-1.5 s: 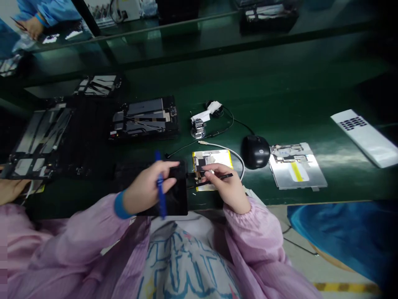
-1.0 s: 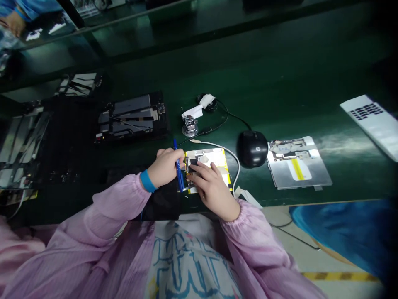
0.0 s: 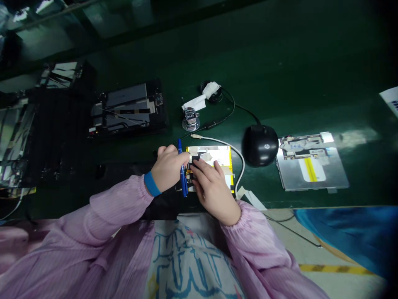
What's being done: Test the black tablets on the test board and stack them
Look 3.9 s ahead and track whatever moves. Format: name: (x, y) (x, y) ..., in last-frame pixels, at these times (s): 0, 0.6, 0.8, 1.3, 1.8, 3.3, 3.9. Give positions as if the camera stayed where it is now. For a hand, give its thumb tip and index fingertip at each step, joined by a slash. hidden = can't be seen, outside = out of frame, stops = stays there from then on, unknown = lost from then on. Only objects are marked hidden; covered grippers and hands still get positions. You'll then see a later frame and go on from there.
blue pen: (183, 169) (173, 166) (113, 173) (157, 207) (174, 178) (102, 174) (90, 185)
left hand: (182, 163)/(183, 169) (177, 164)/(173, 166) (129, 166)/(124, 167) (166, 200)/(158, 199) (178, 176)/(175, 181) (118, 168)/(114, 167) (99, 181)/(91, 182)
right hand: (197, 180)/(188, 167) (196, 184)/(184, 167) (193, 182)/(186, 170) (175, 201)/(178, 198) (194, 179)/(193, 179) (194, 181)/(193, 169) (190, 172)/(198, 156)

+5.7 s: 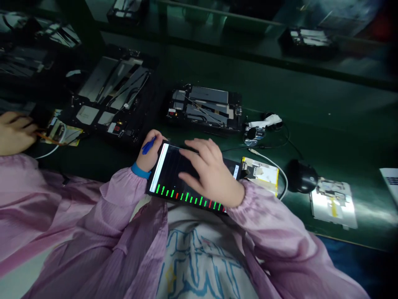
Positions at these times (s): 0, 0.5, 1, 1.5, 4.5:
black tablet: (190, 180) (192, 181) (195, 179) (198, 177) hidden
clear protective film: hidden (190, 177) (250, 217) (237, 230) hidden
right hand: (178, 176)/(178, 154) (171, 153)/(172, 157) (294, 179)/(298, 181) (278, 207)/(284, 202) (190, 205)/(187, 194)

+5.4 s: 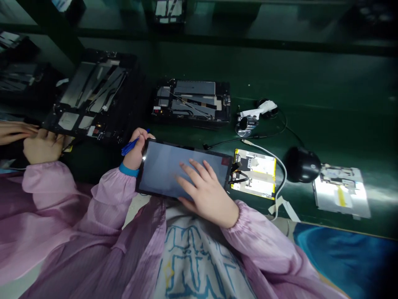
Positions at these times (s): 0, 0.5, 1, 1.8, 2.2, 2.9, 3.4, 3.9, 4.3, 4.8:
black tablet: (183, 172) (184, 174) (188, 186) hidden hidden hidden (182, 171) stops
white USB cable: (280, 161) (280, 161) hidden hidden hidden hidden hidden hidden (247, 141) (251, 166)
right hand: (182, 194)/(176, 178) (218, 190)/(218, 170) (218, 201)/(228, 171) (196, 204)/(187, 191) (194, 204)/(189, 197) (192, 205)/(182, 194) (193, 204)/(187, 189) (226, 188)/(224, 175) (252, 144)/(249, 139) (247, 164)/(245, 163)

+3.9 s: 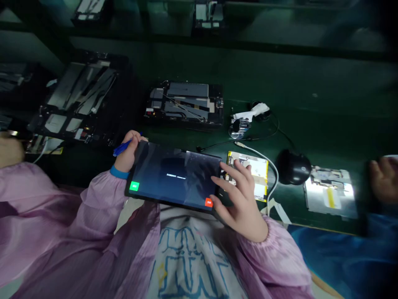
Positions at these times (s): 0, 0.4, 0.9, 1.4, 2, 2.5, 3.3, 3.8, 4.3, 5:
blue pen: (123, 147) (125, 146) (126, 145) (129, 144) (132, 145) (131, 146) stops
white USB cable: hidden (239, 144) (240, 169) (275, 179) (273, 178) (270, 177) (267, 175) (267, 175) (269, 175) (265, 169)
black cable with plug: (243, 140) (243, 140) (243, 140) (243, 140) (243, 140) (243, 140) (243, 140) (243, 140) (243, 140) (253, 140)
left hand: (135, 135)/(138, 141) (137, 136)/(137, 139) (140, 137)/(137, 139) (144, 139)/(139, 137) (147, 138)/(140, 138) (146, 139)/(139, 139) (142, 140)/(138, 140) (144, 143)/(138, 140) stops
right hand: (216, 192)/(213, 180) (244, 147)/(241, 142) (237, 168)/(235, 167) (232, 183)/(230, 183) (228, 186)/(224, 184) (225, 184)/(221, 184) (223, 186)/(220, 185) (224, 186)/(225, 190) (227, 183)/(229, 192) (209, 147)/(204, 149)

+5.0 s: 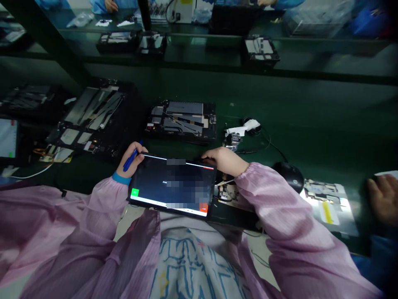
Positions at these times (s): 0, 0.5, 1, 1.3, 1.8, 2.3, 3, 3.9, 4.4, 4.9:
right hand: (205, 159)/(200, 160) (228, 190)/(227, 185) (220, 192)/(219, 190) (220, 192)/(220, 191) (219, 192)/(222, 200) (216, 195)/(214, 193) (218, 194)/(215, 195) (142, 226)/(137, 205) (180, 215)/(174, 205) (181, 215)/(176, 211)

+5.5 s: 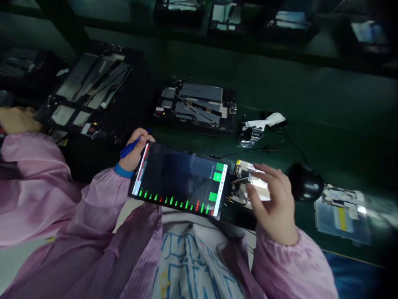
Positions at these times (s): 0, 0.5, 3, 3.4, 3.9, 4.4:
black tablet: (180, 181) (185, 172) (177, 182) (178, 176) stops
white USB cable: (248, 178) (249, 179) (290, 176) stops
left hand: (145, 138)/(146, 141) (130, 141)/(143, 138) (142, 136)/(144, 142) (141, 133)/(145, 137) (136, 135)/(146, 136) (140, 131)/(144, 135)
right hand: (248, 186)/(248, 176) (252, 174)/(251, 172) (252, 187)/(267, 171) (246, 192)/(277, 169) (248, 177)/(252, 164) (242, 180)/(233, 176)

